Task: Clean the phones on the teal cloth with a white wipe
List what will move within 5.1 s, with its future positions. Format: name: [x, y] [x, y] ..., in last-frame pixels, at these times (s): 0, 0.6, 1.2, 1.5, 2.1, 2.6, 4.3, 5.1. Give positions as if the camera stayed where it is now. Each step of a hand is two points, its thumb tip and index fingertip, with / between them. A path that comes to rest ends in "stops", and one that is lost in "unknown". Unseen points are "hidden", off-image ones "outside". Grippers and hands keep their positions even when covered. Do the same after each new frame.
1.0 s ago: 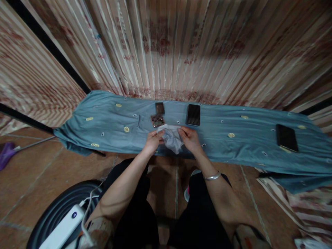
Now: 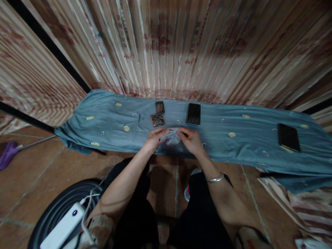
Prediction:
white wipe: [171, 136] [172, 132] [167, 134] [171, 138] [169, 135] [177, 132] [166, 129] [165, 126]
small spray bottle with blue cap: hidden hidden [183, 133] [183, 133] hidden hidden [185, 132] [170, 131]
left hand: [171, 131]/[169, 130] [162, 123]/[169, 133] [166, 132]/[165, 124] [168, 133]/[169, 127] [167, 131]/[167, 129] [164, 130]/[162, 125] [164, 123]/[165, 124] [169, 130]/[170, 125]
right hand: [177, 133]/[171, 131] [180, 132]/[173, 127] [176, 132]/[176, 124] [177, 129]/[174, 131] [182, 126]/[178, 130] [185, 125]/[186, 129] [182, 129]/[180, 130] [171, 138]/[168, 124]

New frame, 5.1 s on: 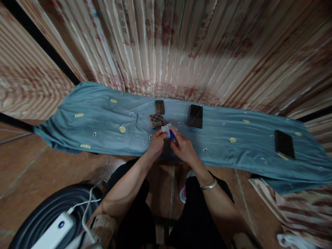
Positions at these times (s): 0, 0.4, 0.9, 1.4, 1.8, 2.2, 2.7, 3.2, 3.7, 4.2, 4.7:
white wipe: [166, 129] [166, 131] [166, 131] [166, 133] [167, 134] [172, 137] [171, 138] [175, 129] [174, 125] [179, 128] [180, 127]
brown checkered flip phone: [157, 121] [157, 121] [157, 121] [157, 121] [157, 121] [157, 121] [157, 121] [157, 121] [159, 120] [158, 120] [165, 127]
small spray bottle with blue cap: [174, 138] [179, 142] [176, 144] [181, 138] [182, 142] hidden hidden hidden hidden hidden hidden
left hand: [170, 134]/[171, 129] [167, 133]/[168, 128] [169, 134]/[171, 131] [166, 132]/[166, 127] [162, 127]/[167, 125] [165, 128]/[176, 128] [166, 130]/[172, 129] [159, 126]/[156, 121] [165, 127]/[151, 112] [164, 126]/[151, 111] [174, 137]/[159, 113]
right hand: [172, 143]/[169, 127] [175, 140]/[172, 127] [172, 140]/[169, 130] [177, 138]/[179, 124] [180, 134]/[181, 125] [178, 130]/[173, 135] [173, 134]/[172, 134] [180, 123]/[178, 124] [180, 121]/[177, 120] [184, 123]/[181, 123] [185, 123]/[182, 123]

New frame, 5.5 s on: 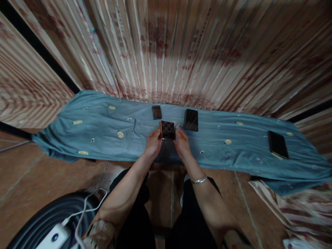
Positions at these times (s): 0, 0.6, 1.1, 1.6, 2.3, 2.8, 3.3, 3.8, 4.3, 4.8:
white wipe: [177, 128] [172, 128] [175, 129] [166, 132] [178, 137] [168, 135] [164, 135] [164, 135] [164, 138] [162, 138]
brown checkered flip phone: [168, 130] [165, 132] [165, 133] [161, 136] [169, 142] [165, 139] [168, 136] [166, 139] [161, 133] [164, 132]
left hand: [161, 129]/[163, 129] [161, 130]/[164, 127] [159, 129]/[164, 127] [166, 131]/[165, 130] [172, 139]/[170, 139] [164, 130]/[169, 132] [160, 130]/[169, 129] [158, 128]/[168, 131] [150, 125]/[162, 127] [154, 125]/[164, 128]
right hand: [176, 129]/[174, 125] [168, 130]/[169, 126] [178, 127]/[175, 125] [171, 135]/[165, 129] [185, 127]/[181, 131] [168, 141]/[168, 131] [169, 142]/[162, 133] [170, 143]/[162, 134] [171, 144]/[162, 137] [169, 144]/[160, 138]

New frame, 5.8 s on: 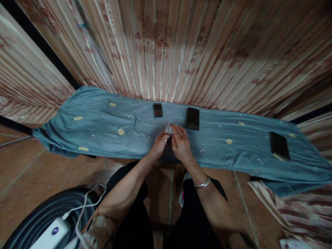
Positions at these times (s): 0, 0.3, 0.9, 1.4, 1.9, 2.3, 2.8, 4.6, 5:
white wipe: [169, 129] [173, 130] [176, 129] [169, 134] [161, 137] [165, 134] [165, 130] [174, 134] [172, 133]
brown checkered flip phone: [168, 138] [171, 138] [167, 133] [161, 130] [166, 132] [167, 132] [165, 138] [168, 135] [171, 142]
left hand: [171, 134]/[172, 130] [171, 135]/[174, 130] [162, 130]/[166, 128] [155, 127]/[160, 124] [161, 127]/[162, 130] [164, 129]/[166, 127] [163, 129]/[166, 127] [165, 129]/[169, 129] [173, 134]/[174, 131]
right hand: [174, 136]/[168, 125] [179, 135]/[171, 126] [177, 134]/[173, 127] [173, 140]/[167, 131] [168, 143]/[160, 135] [169, 139]/[162, 131] [167, 138]/[161, 129] [180, 141]/[172, 132] [178, 139]/[171, 128]

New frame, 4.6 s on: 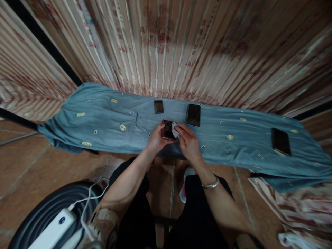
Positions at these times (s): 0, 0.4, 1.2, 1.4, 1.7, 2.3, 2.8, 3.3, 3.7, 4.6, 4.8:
white wipe: [175, 129] [173, 128] [182, 133] [180, 126] [173, 126] [161, 130] [162, 132] [165, 131] [161, 132] [168, 132] [169, 131]
brown checkered flip phone: [169, 130] [172, 137] [172, 133] [172, 132] [167, 130] [166, 127] [163, 125] stops
left hand: [166, 125]/[170, 125] [174, 129]/[175, 126] [169, 127]/[173, 128] [165, 126]/[172, 126] [161, 123]/[171, 122] [155, 120]/[166, 124] [150, 119]/[165, 118] [151, 117]/[164, 119] [153, 118]/[163, 120] [149, 116]/[163, 119] [152, 118]/[165, 120]
right hand: [181, 136]/[173, 127] [179, 135]/[172, 123] [184, 131]/[178, 124] [182, 131]/[176, 122] [175, 133]/[173, 121] [166, 137]/[159, 126] [168, 138]/[159, 129] [170, 137]/[162, 129] [166, 138]/[158, 130] [171, 136]/[165, 129] [172, 135]/[166, 129]

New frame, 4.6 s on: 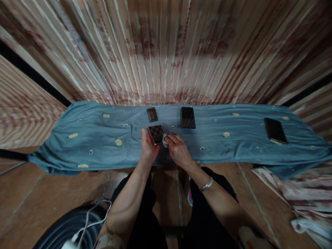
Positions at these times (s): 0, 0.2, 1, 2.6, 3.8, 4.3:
white wipe: [165, 140] [166, 139] [159, 141] [170, 135] [167, 146] [173, 146]
brown checkered flip phone: [156, 134] [158, 136] [159, 134] [165, 140] [158, 133] [168, 136]
left hand: [143, 127]/[158, 128] [147, 129]/[160, 129] [149, 130]/[160, 130] [165, 132]/[166, 132] [151, 128]/[155, 124] [168, 142]/[159, 126]
right hand: [169, 143]/[162, 138] [170, 143]/[163, 137] [164, 146]/[155, 140] [173, 139]/[167, 128] [165, 141]/[164, 139] [171, 133]/[171, 134]

